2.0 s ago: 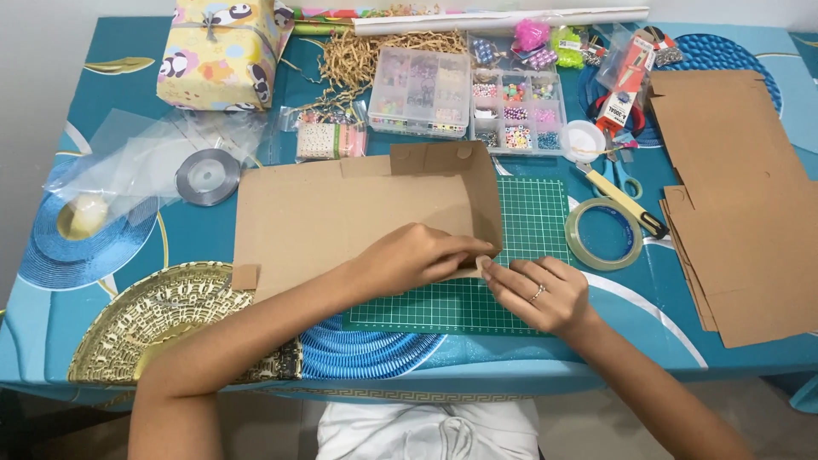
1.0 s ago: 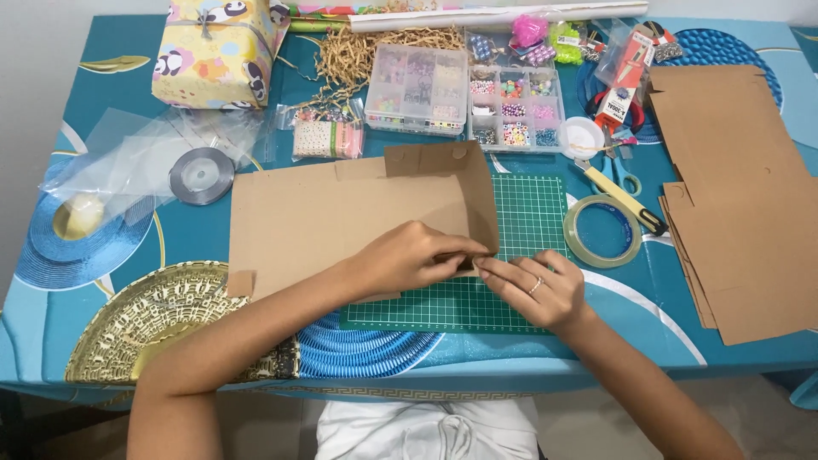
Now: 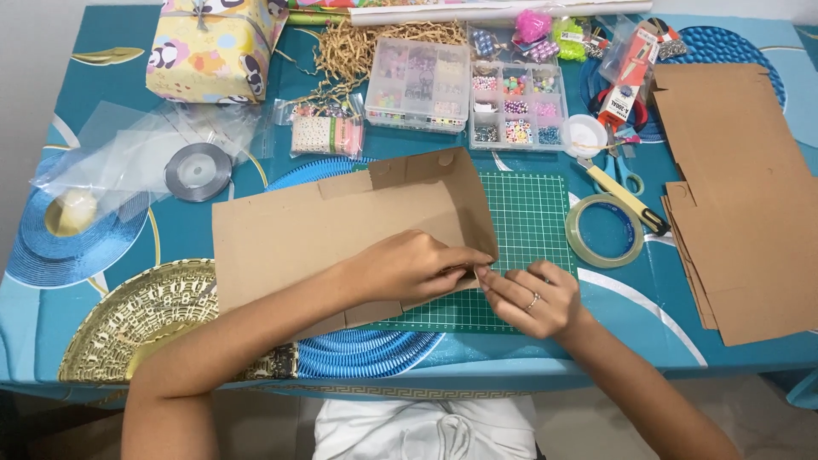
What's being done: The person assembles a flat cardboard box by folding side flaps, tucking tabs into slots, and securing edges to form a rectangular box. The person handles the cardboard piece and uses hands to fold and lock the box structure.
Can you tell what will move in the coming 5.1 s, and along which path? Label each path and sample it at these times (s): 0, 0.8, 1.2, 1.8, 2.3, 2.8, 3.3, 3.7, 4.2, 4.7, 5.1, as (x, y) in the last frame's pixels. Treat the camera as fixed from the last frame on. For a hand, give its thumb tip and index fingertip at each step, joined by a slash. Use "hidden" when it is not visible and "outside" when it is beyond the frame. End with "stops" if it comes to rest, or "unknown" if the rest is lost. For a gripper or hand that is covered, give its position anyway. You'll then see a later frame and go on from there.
brown cardboard box: (358, 238) (356, 237) (351, 236) (366, 256) (401, 267) (396, 281) (399, 230) (448, 188) (446, 183) (482, 200) (482, 204)
left hand: (460, 272)/(485, 261) (461, 287)/(467, 271) (420, 294)/(427, 282) (347, 320)/(359, 313) (343, 302)/(343, 302) (329, 294)/(325, 299) (304, 281)/(298, 279) (362, 174)/(369, 173) (476, 344)/(467, 275) (401, 306)/(400, 284) (425, 293)/(433, 279)
right hand: (477, 280)/(490, 294) (486, 265)/(491, 262) (481, 272)/(488, 272) (455, 254)/(453, 226) (488, 253)/(493, 237) (435, 212)/(442, 214) (514, 216)/(535, 218) (510, 182)/(520, 167) (510, 232)/(494, 221) (469, 272)/(466, 272) (501, 299)/(474, 260)

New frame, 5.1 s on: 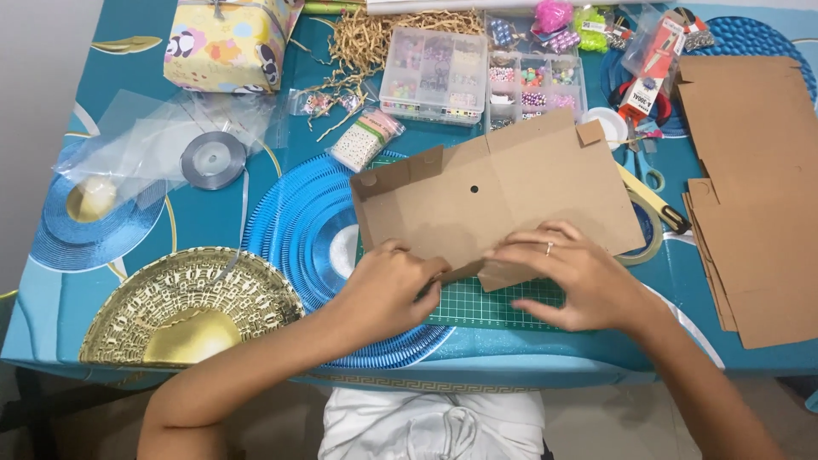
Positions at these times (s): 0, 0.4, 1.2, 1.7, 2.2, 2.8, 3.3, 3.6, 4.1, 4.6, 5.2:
brown cardboard box: (496, 198) (498, 202) (498, 200) (486, 204) (472, 199) (484, 202) (479, 201) (476, 197) (480, 202) stops
left hand: (436, 287)/(444, 273) (450, 285)/(461, 279) (447, 264)/(450, 255) (449, 267)/(451, 254) (450, 271)/(456, 262) (438, 288)/(446, 285) (458, 288)/(464, 262) (454, 274)/(454, 270) (457, 268)/(456, 276) (462, 273)/(473, 266) (470, 269)/(496, 256)
right hand: (513, 294)/(487, 254) (513, 258)/(498, 247) (524, 267)/(514, 256) (494, 264)/(491, 264) (476, 268)/(469, 262) (520, 262)/(512, 255) (468, 268)/(467, 264) (470, 285)/(466, 285) (470, 269)/(471, 277) (468, 271)/(472, 280) (470, 272)/(465, 285)

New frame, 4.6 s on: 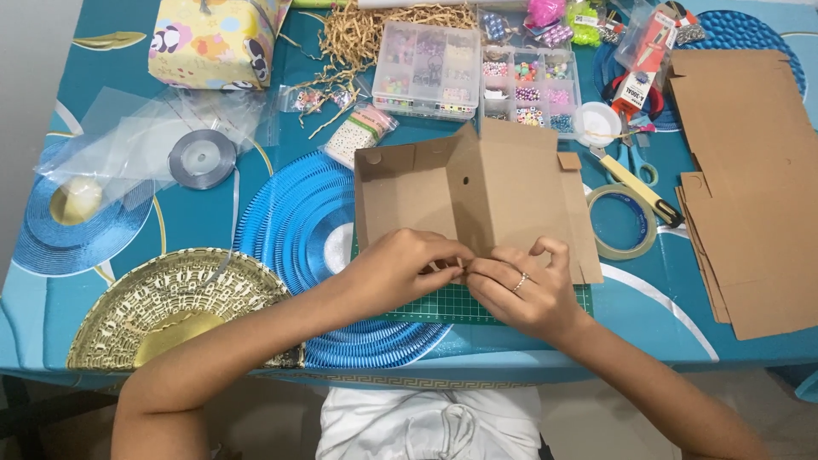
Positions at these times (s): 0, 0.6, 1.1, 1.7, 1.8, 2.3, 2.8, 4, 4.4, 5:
brown cardboard box: (478, 202) (474, 205) (480, 199) (477, 199) (473, 200) (454, 215) (452, 219) (430, 231) (432, 229) (480, 228)
left hand: (460, 270)/(470, 263) (468, 266)/(494, 253) (490, 261)/(496, 267) (466, 262)/(466, 261) (459, 270)/(459, 271) (444, 283)/(447, 283) (447, 285)/(454, 290) (460, 334)/(459, 301) (445, 317)/(436, 294) (390, 221)/(398, 180)
right hand: (465, 268)/(470, 277) (467, 269)/(462, 282) (467, 269)/(459, 282) (468, 271)/(471, 288) (467, 274)/(470, 293) (466, 284)/(471, 311) (461, 293)/(459, 314) (466, 300)/(469, 305) (473, 293)/(470, 293) (543, 263)/(520, 273)

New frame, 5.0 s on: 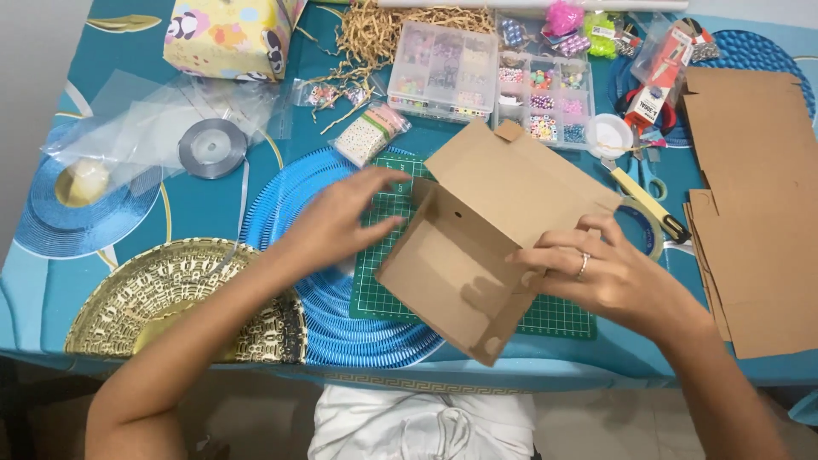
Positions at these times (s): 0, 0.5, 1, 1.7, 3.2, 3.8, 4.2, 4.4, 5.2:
brown cardboard box: (492, 233) (498, 228) (508, 214) (475, 222) (439, 228) (451, 230) stops
left hand: (402, 220)/(412, 179) (416, 247)/(402, 237) (430, 272)/(470, 270) (421, 261)/(434, 265) (411, 284)/(416, 279) (469, 296)/(468, 302) (465, 294)/(458, 307) (470, 294)/(456, 309) (465, 296)/(471, 295)
right hand: (553, 271)/(530, 280) (586, 234)/(563, 234) (462, 310)/(466, 282) (504, 306)/(486, 303) (495, 320)/(480, 317) (472, 308)/(474, 317) (468, 309)/(470, 315) (472, 306)/(471, 316) (475, 296)/(469, 315)

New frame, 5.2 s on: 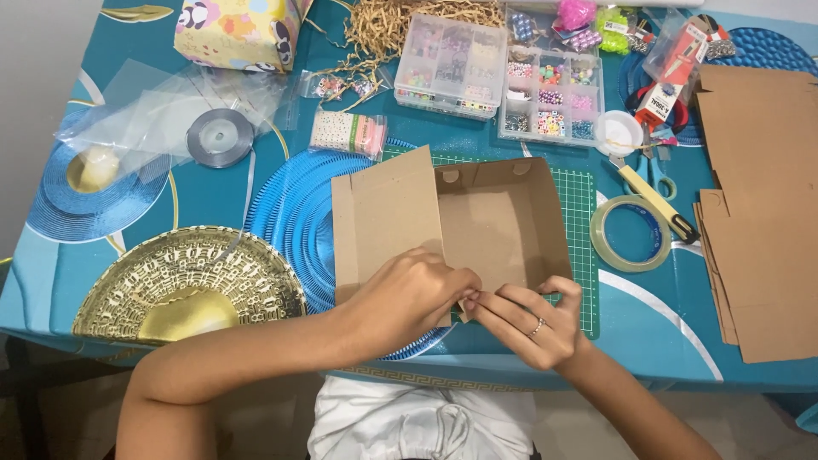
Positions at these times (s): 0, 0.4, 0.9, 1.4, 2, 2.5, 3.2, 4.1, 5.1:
brown cardboard box: (450, 230) (448, 231) (446, 229) (453, 223) (463, 220) (480, 232) (477, 236) (483, 245) (497, 201)
left hand: (464, 291)/(470, 290) (465, 297)/(476, 291) (462, 314)/(469, 293) (445, 308)/(469, 289) (438, 281)/(455, 285) (428, 287)/(459, 291) (452, 295)/(472, 288) (451, 313)/(459, 320) (432, 200)/(409, 121)
right hand: (473, 290)/(467, 309) (479, 292)/(470, 313) (483, 285)/(483, 303) (478, 293)/(479, 284) (473, 276)/(463, 285) (475, 281)/(474, 296) (480, 282)/(468, 302) (476, 289)/(465, 297) (571, 179)/(604, 127)

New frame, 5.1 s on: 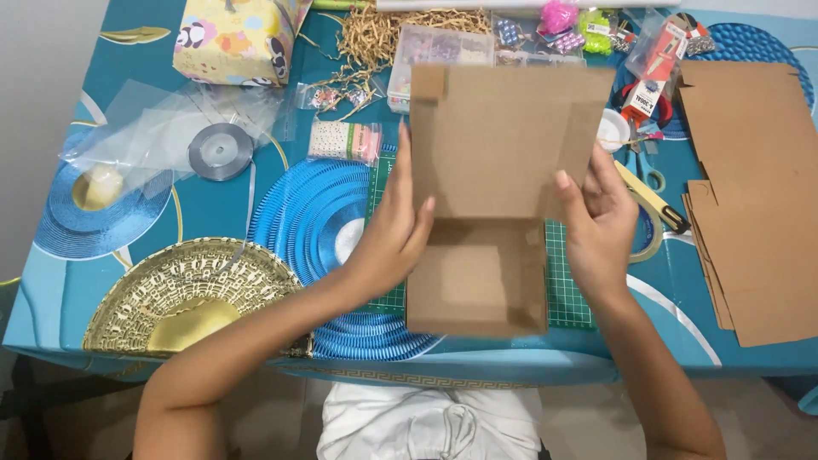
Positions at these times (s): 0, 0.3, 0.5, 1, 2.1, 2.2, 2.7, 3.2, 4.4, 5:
brown cardboard box: (492, 198) (493, 152) (487, 160) (495, 150) (468, 233) (466, 233) (462, 223) (461, 214) (461, 206) (466, 206)
left hand: (430, 200)/(404, 126) (463, 162)/(422, 88) (449, 152)/(410, 89) (466, 51)/(447, 23) (392, 265)/(410, 265) (392, 262)/(410, 261) (439, 322)/(455, 253) (454, 306)/(468, 271) (446, 301)/(454, 297) (452, 304)/(455, 316)
right hand: (561, 174)/(590, 123) (557, 153)/(593, 103) (539, 153)/(570, 105) (579, 85)/(582, 59) (528, 283)/(506, 287) (523, 287)/(504, 288) (482, 302)/(476, 312) (482, 284)/(479, 303) (488, 282)/(489, 287) (469, 291)/(473, 290)

